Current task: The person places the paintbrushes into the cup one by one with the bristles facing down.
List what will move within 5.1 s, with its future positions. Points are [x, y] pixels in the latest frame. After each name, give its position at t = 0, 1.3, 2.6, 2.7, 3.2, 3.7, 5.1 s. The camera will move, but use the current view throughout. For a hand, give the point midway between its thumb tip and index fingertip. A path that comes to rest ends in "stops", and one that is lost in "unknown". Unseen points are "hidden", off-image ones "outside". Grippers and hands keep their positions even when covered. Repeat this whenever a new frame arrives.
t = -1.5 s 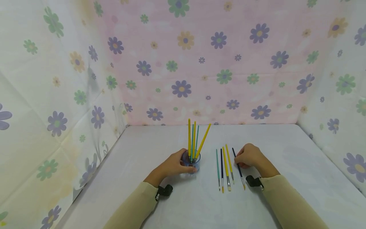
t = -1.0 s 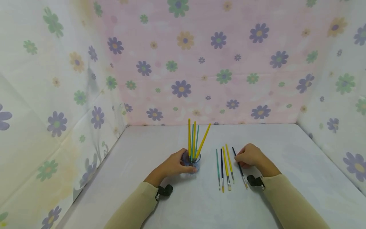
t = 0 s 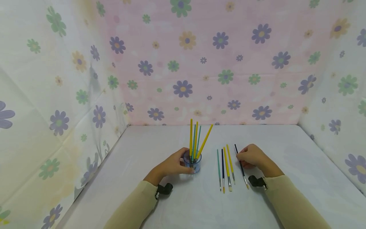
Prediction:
thin dark blue paintbrush: [241, 166] [235, 151] [224, 137] [223, 137] [215, 143] [210, 147] [206, 152]
right hand: [235, 157] [232, 144] [223, 134] [222, 134] [213, 140] [209, 143] [207, 151]

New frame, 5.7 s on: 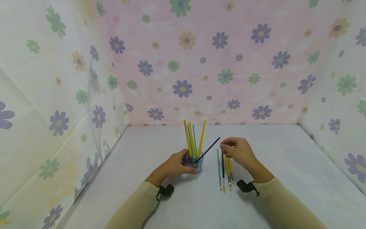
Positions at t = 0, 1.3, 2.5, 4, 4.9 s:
right hand: [217, 145] [225, 155] [226, 159] [226, 159] [231, 161]

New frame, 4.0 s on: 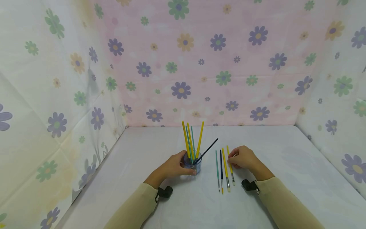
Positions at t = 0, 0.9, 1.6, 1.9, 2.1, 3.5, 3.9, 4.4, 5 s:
slim yellow paintbrush: [231, 165] [234, 165] [235, 164] [234, 159] [234, 157] [232, 146] [229, 143] [224, 138] [219, 139]
right hand: [225, 160] [229, 162] [231, 160] [230, 156] [230, 154] [227, 142] [225, 139] [220, 137] [214, 139]

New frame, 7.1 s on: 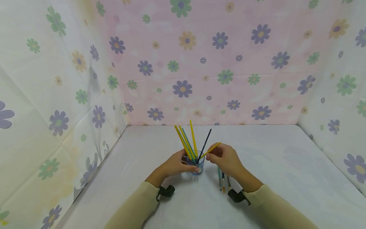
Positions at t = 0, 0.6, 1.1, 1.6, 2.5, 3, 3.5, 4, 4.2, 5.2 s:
thick yellow flat paintbrush: [229, 180] [229, 180] [229, 180] [229, 180] [229, 180] [229, 180] [229, 169] stops
right hand: [203, 155] [210, 148] [219, 149] [221, 150] [223, 156] [223, 158] [224, 159] stops

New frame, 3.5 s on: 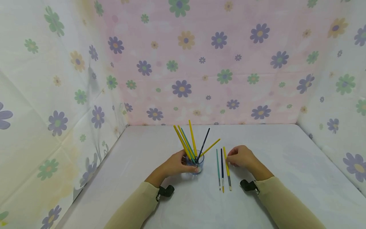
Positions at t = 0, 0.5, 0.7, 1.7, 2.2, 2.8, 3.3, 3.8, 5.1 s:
thick yellow flat paintbrush: [228, 169] [228, 169] [228, 169] [230, 169] [231, 169] [233, 166] [230, 164] [228, 160] [226, 140]
right hand: [223, 159] [223, 160] [223, 159] [225, 161] [226, 160] [227, 158] [225, 155] [224, 151] [224, 135]

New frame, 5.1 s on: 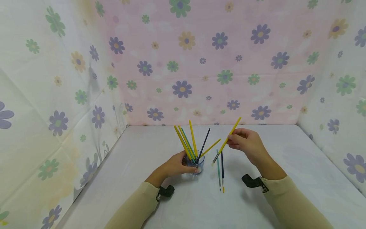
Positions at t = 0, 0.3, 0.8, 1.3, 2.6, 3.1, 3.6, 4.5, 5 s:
thick yellow flat paintbrush: [226, 141] [225, 137] [222, 136] [216, 141] [207, 151] [207, 150] stops
right hand: [225, 135] [224, 133] [220, 133] [215, 137] [205, 150] [206, 150] [212, 147] [220, 160] [220, 164]

